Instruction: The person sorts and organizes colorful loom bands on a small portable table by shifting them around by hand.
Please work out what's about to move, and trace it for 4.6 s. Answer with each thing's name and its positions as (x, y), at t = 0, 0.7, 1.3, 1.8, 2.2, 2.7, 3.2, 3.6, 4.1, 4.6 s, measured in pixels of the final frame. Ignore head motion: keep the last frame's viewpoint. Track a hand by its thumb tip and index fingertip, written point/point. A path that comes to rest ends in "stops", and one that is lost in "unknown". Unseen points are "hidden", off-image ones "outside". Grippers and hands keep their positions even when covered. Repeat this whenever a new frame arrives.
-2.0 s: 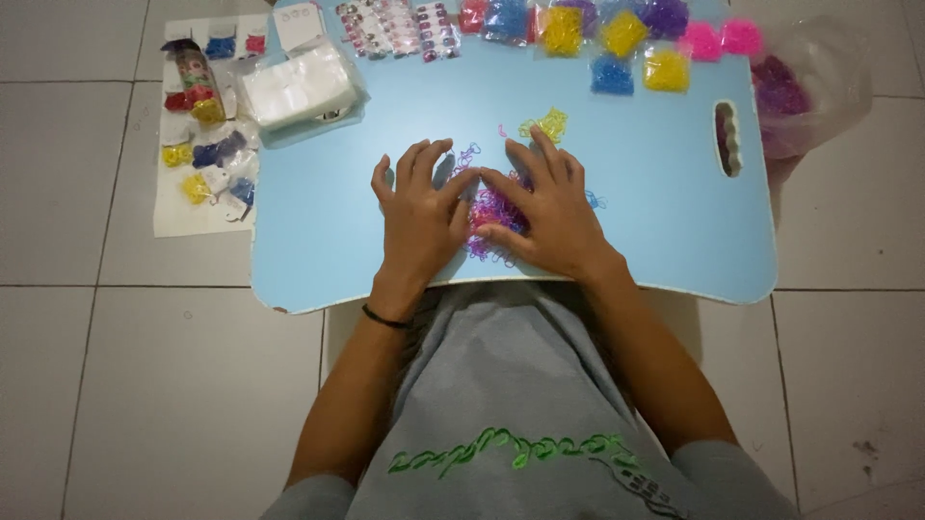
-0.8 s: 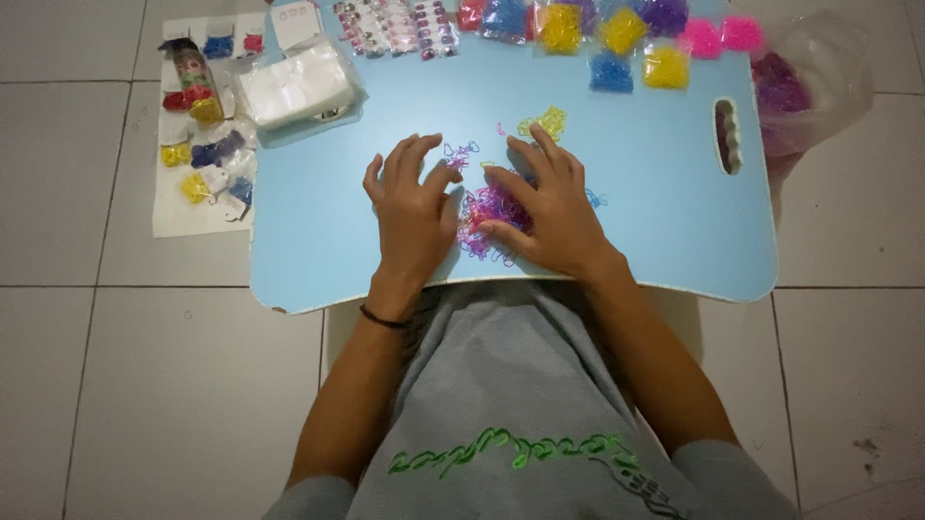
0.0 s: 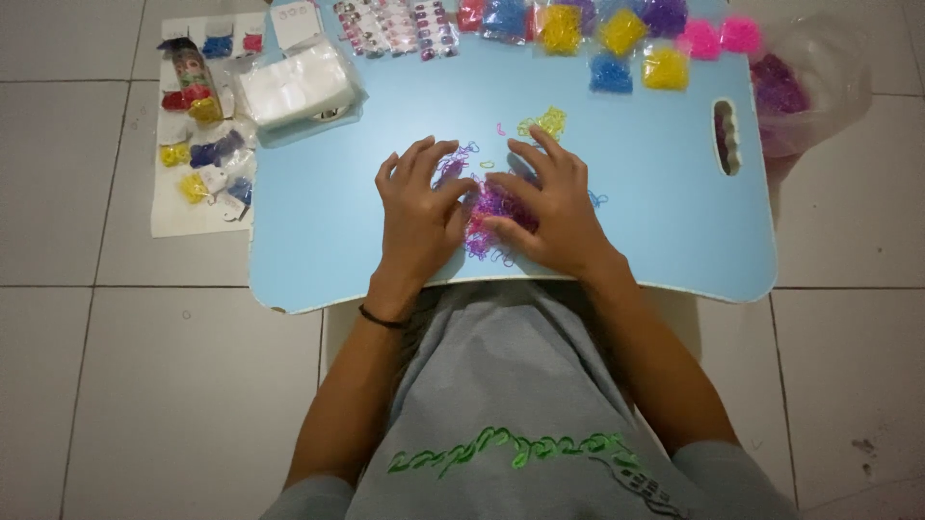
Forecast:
left hand: (464, 192)/(477, 190) (469, 192)/(474, 185) (469, 194)/(477, 185) (472, 194)/(481, 182) (467, 191)/(474, 183) (470, 198)/(482, 176) (478, 204)/(490, 177) (475, 198)/(481, 179) (482, 202)/(493, 178) (481, 202)/(492, 176)
right hand: (478, 223)/(486, 180) (515, 186)/(519, 175) (502, 197)/(503, 182) (497, 202)/(495, 185) (493, 209)/(491, 185) (497, 199)/(502, 173) (494, 204)/(497, 178) (497, 202)/(501, 169) (497, 200)/(503, 174) (498, 201)/(502, 184)

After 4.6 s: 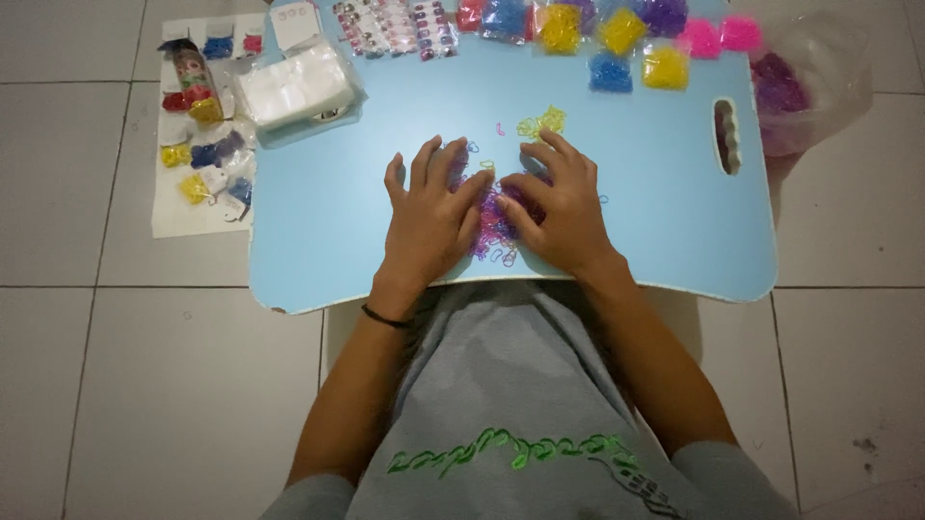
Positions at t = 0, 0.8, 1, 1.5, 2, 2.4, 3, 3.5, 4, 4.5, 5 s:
left hand: (481, 202)/(491, 175) (474, 192)/(480, 167) (472, 191)/(480, 168) (474, 192)/(480, 169) (477, 194)/(483, 173) (477, 198)/(491, 167) (479, 196)/(488, 164) (477, 195)/(485, 163) (462, 192)/(474, 177) (466, 191)/(474, 182) (480, 201)/(489, 182)
right hand: (498, 201)/(502, 184) (487, 200)/(492, 162) (500, 183)/(512, 143) (506, 179)/(516, 163) (515, 172)/(533, 153) (504, 184)/(514, 176) (496, 194)/(498, 158) (503, 184)/(512, 143) (532, 173)/(530, 146) (502, 201)/(502, 176) (500, 208)/(495, 181)

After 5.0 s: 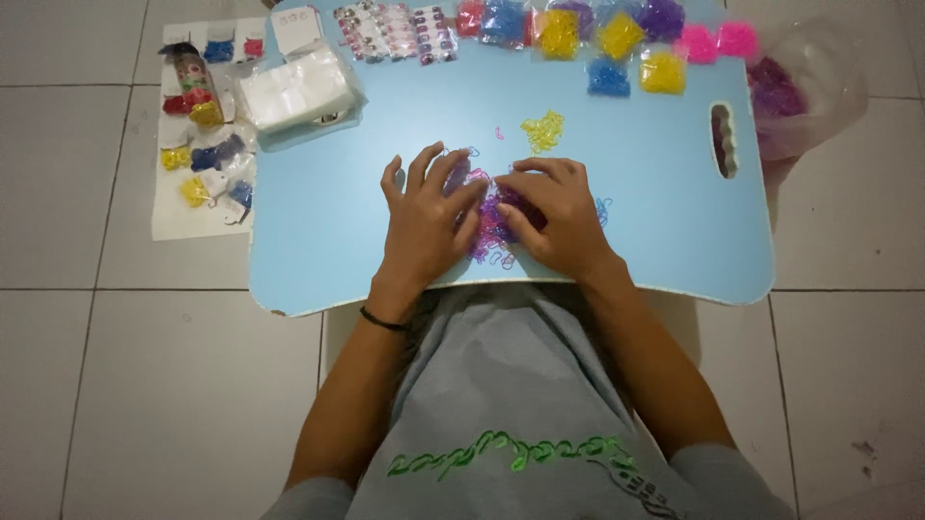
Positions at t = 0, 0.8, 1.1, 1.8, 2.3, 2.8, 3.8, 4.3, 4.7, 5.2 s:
left hand: (479, 203)/(488, 184) (474, 215)/(505, 185) (451, 179)/(470, 135) (476, 225)/(490, 164) (497, 205)/(517, 147) (473, 245)/(484, 179) (458, 231)/(458, 181) (461, 230)/(460, 185) stops
right hand: (499, 210)/(494, 183) (516, 196)/(510, 175) (518, 196)/(512, 178) (518, 199)/(509, 184) (523, 195)/(510, 180) (524, 193)/(515, 178) (498, 219)/(498, 190) (503, 215)/(501, 186) (506, 218)/(503, 187) (484, 223)/(461, 186)

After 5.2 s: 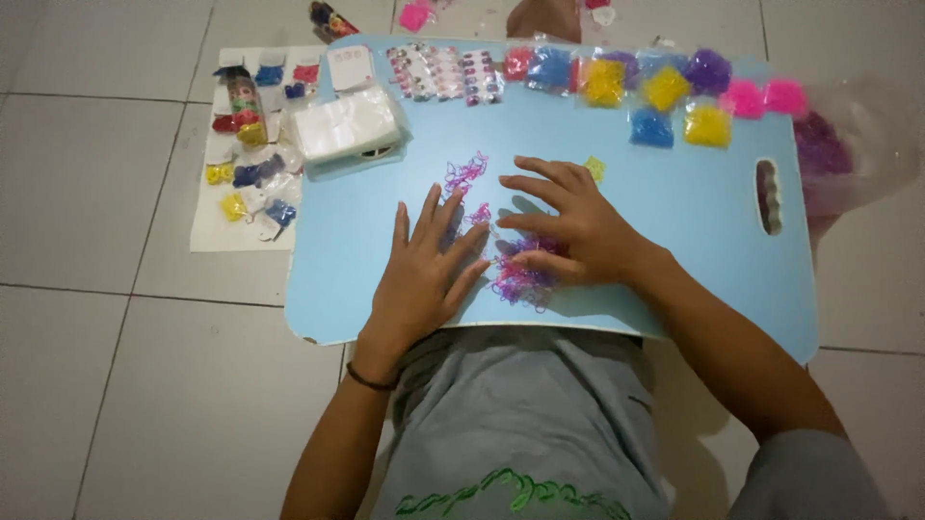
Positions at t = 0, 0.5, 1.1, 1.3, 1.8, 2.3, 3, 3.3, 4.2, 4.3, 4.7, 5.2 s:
left hand: (487, 265)/(490, 223) (484, 266)/(483, 217) (486, 271)/(488, 217) (475, 264)/(474, 251) (472, 263)/(476, 247) (473, 259)/(481, 230) (478, 265)/(481, 243) (446, 242)/(449, 232) (456, 257)/(472, 242) (457, 258)/(469, 244) (456, 260)/(478, 234) (461, 261)/(483, 238)
right hand: (511, 261)/(490, 224) (509, 266)/(494, 241) (502, 266)/(487, 230) (516, 238)/(506, 208) (514, 261)/(500, 232) (506, 278)/(493, 245) (509, 269)/(497, 238) (511, 259)/(493, 219) (497, 290)/(473, 241) (495, 290)/(470, 241) (497, 283)/(478, 238) (498, 277)/(485, 237)

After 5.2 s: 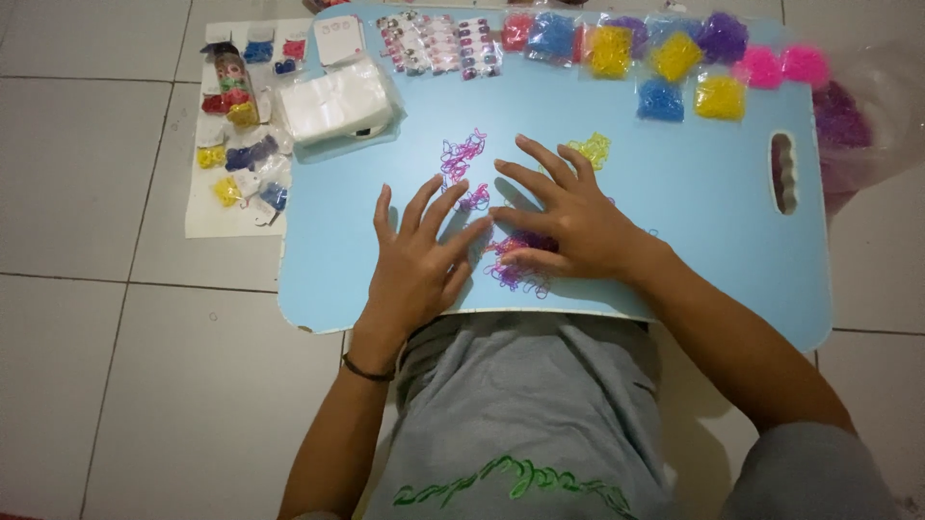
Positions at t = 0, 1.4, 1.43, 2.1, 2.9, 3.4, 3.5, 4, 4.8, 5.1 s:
pile of mixed-color loom bands: (528, 256) (558, 242) stops
left hand: (465, 248)/(488, 224) (460, 243)/(469, 220) (460, 243)/(468, 220) (459, 243)/(467, 222) (462, 241)/(471, 217) (461, 241)/(472, 216) (457, 243)/(470, 217) (459, 241)/(473, 218) (501, 348)/(502, 294) (522, 419)/(520, 356)
right hand: (503, 264)/(490, 222) (533, 226)/(503, 215) (533, 225)/(504, 215) (596, 156)/(582, 154) (590, 158)/(576, 143) (600, 139)/(587, 158) (606, 127)/(591, 144) (641, 98)/(618, 134) (654, 153)/(653, 189) (651, 217)/(665, 249)

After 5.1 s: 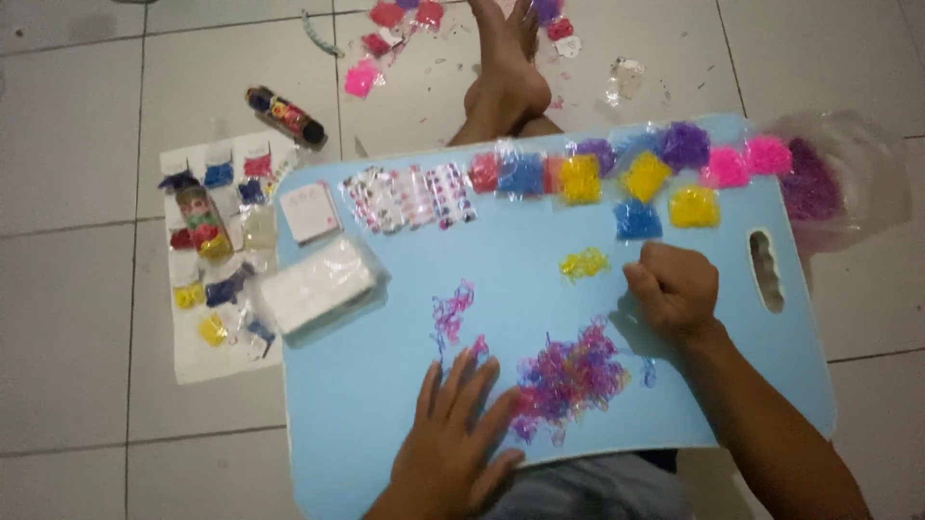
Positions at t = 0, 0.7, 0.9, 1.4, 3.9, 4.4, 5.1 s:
left hand: (521, 452)/(518, 391) (497, 475)/(495, 463) (488, 484)/(482, 436) (429, 360)/(411, 308) unknown
right hand: (631, 264)/(645, 291) (602, 343)/(619, 357) (590, 328)/(605, 343) (557, 242)/(571, 270) (635, 143)/(639, 192) (629, 141)/(634, 186) (620, 142)/(625, 183)

